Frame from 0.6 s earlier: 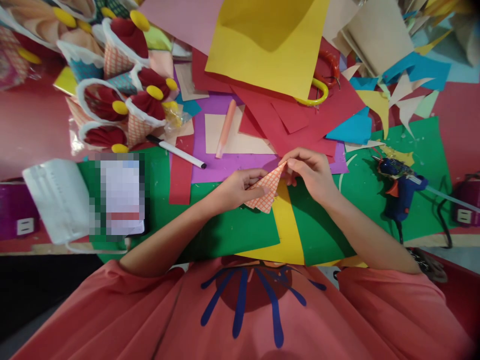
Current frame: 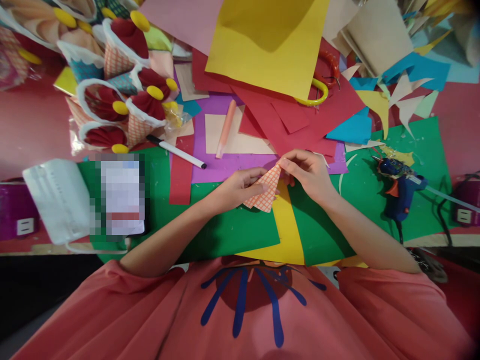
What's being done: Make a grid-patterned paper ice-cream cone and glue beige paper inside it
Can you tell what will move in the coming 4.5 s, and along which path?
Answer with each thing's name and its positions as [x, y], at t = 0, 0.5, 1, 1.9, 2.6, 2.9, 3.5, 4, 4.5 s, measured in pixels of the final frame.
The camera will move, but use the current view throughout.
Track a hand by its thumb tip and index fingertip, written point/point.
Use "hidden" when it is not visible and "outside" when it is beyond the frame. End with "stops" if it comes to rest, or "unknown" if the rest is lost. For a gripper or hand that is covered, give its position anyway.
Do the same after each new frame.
orange grid-patterned paper cone: [266, 191] [266, 191] [266, 193] [262, 198] [258, 202] [248, 206] [240, 212] [238, 215] [254, 196]
left hand: [275, 189]/[276, 180] [273, 184]/[277, 179] [273, 188]/[277, 182] [278, 188]/[274, 189] [275, 188]/[273, 191] [267, 186]/[270, 200] [259, 193]/[264, 210] [261, 199]/[262, 218] [267, 179]/[271, 187]
right hand: [276, 161]/[278, 167] [277, 160]/[279, 166] [276, 163]/[278, 168] [281, 159]/[279, 172] [277, 166]/[277, 172] [279, 171]/[277, 176] [281, 183]/[275, 184] [283, 191]/[272, 193] [285, 164]/[272, 166]

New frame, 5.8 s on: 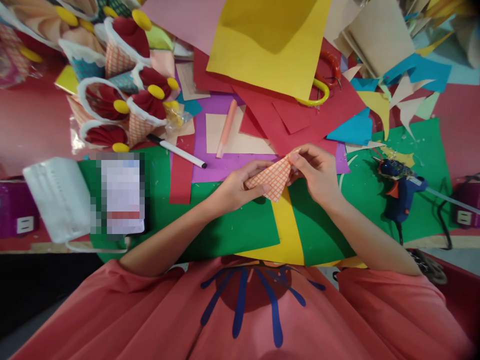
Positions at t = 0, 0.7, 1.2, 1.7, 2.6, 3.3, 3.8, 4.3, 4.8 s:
orange grid-patterned paper cone: [273, 179] [271, 175] [272, 178] [270, 186] [261, 150] [263, 158] [261, 163] [261, 170] [260, 172]
blue hot glue gun: [403, 187] [403, 187] [403, 187] [403, 187] [403, 187] [403, 187] [404, 183] [451, 183] [320, 162]
left hand: [273, 188]/[275, 167] [266, 185]/[275, 163] [269, 182]/[269, 176] [275, 193]/[273, 181] [249, 162]/[242, 142] [252, 155]/[238, 163] [249, 156]/[236, 163] [247, 160]/[232, 167] [245, 156]/[237, 170]
right hand: [288, 154]/[290, 160] [292, 150]/[292, 156] [288, 154]/[289, 159] [281, 161]/[285, 166] [277, 170]/[274, 158] [362, 192]/[364, 194] [386, 199]/[400, 196] [408, 202]/[411, 203] [314, 169]/[308, 175]

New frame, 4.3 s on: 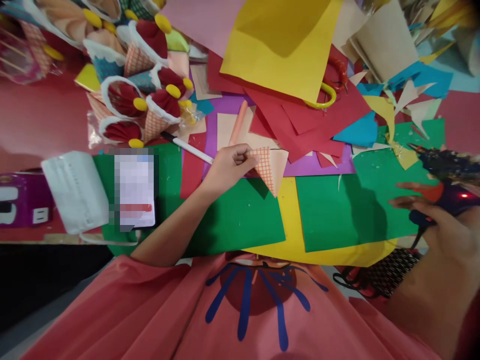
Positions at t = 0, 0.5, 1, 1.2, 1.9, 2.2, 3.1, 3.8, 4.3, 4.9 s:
orange grid-patterned paper cone: [271, 168] [270, 170] [271, 172] [271, 172] [270, 172] [269, 171] [267, 168] [265, 165] [264, 164] [263, 162]
blue hot glue gun: [454, 182] [335, 159] [326, 161] [325, 162] [323, 163] [322, 165] [320, 167] [319, 171] [317, 173] [316, 176]
left hand: [257, 158]/[243, 165] [256, 154]/[247, 167] [257, 156]/[250, 169] [257, 156]/[251, 169] [256, 155]/[249, 168] [255, 154]/[246, 168] [253, 151]/[243, 164] [249, 149]/[239, 162] [250, 148]/[237, 160] [246, 145]/[236, 159]
right hand: [411, 202]/[414, 202] [323, 168]/[316, 174] [313, 169]/[310, 180] [312, 170]/[310, 180] [310, 171]/[310, 182] [308, 172]/[310, 184] [307, 178]/[308, 185] [306, 181]/[307, 189] [307, 184]/[307, 189] [306, 187]/[308, 193]

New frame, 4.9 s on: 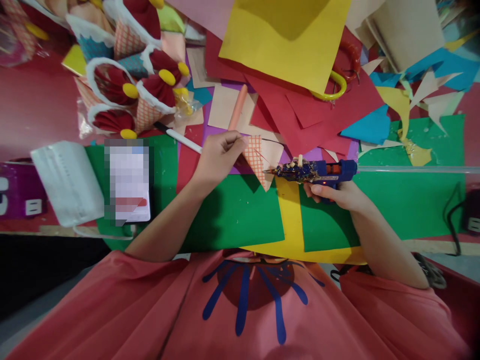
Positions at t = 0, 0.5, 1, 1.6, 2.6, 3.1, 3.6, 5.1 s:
orange grid-patterned paper cone: [263, 158] [262, 156] [261, 155] [260, 155] [262, 158] [271, 171] [273, 180] [273, 184]
blue hot glue gun: [320, 175] [319, 178] [318, 180] [317, 183] [326, 176] [372, 185] [418, 194] [418, 194]
left hand: [246, 139]/[234, 154] [248, 136]/[234, 153] [246, 135]/[233, 152] [245, 134]/[232, 152] [248, 138]/[233, 155] [255, 150]/[246, 164] [260, 155]/[247, 170] [268, 164]/[264, 176]
right hand: [308, 186]/[310, 192] [307, 190]/[309, 192] [306, 193]/[310, 195] [306, 197]/[312, 198] [313, 187]/[311, 189] unknown

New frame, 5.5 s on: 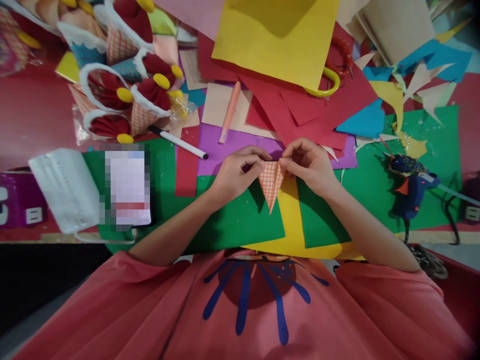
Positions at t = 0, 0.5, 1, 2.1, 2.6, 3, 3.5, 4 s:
orange grid-patterned paper cone: [271, 182] [271, 182] [271, 182] [269, 184] [265, 184] [263, 182] [262, 161] [265, 158]
left hand: [265, 162]/[264, 174] [266, 163]/[263, 175] [267, 162]/[263, 175] [264, 167]/[262, 177] [272, 175]/[268, 176] [271, 174]/[268, 175] [264, 154]/[259, 158] [270, 155]/[245, 172]
right hand: [277, 162]/[287, 158] [276, 162]/[284, 159] [275, 163]/[285, 159] [272, 168]/[283, 163] [270, 167]/[280, 166] [271, 167]/[279, 166] [271, 167]/[276, 149] [278, 162]/[277, 159]

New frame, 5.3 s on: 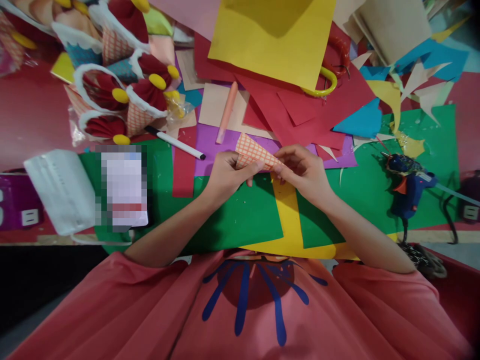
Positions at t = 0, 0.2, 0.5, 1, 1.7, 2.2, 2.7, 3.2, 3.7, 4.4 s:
orange grid-patterned paper cone: [258, 155] [258, 155] [255, 156] [248, 149] [265, 143] [258, 146] [263, 151] [264, 156] [261, 157] [248, 145]
left hand: [266, 161]/[249, 183] [269, 162]/[252, 181] [269, 165]/[252, 180] [255, 154]/[243, 171] [263, 150]/[249, 163] [255, 147]/[244, 164] [264, 159]/[260, 161] [274, 169]/[269, 175] [275, 169]/[268, 168] [258, 151]/[251, 155]
right hand: [271, 166]/[275, 160] [270, 167]/[275, 160] [270, 167]/[274, 160] [282, 160]/[282, 155] [300, 150]/[293, 147] [295, 157]/[288, 153] [304, 152]/[290, 141] [278, 164]/[275, 158] [271, 172]/[270, 161] [293, 155]/[286, 152]

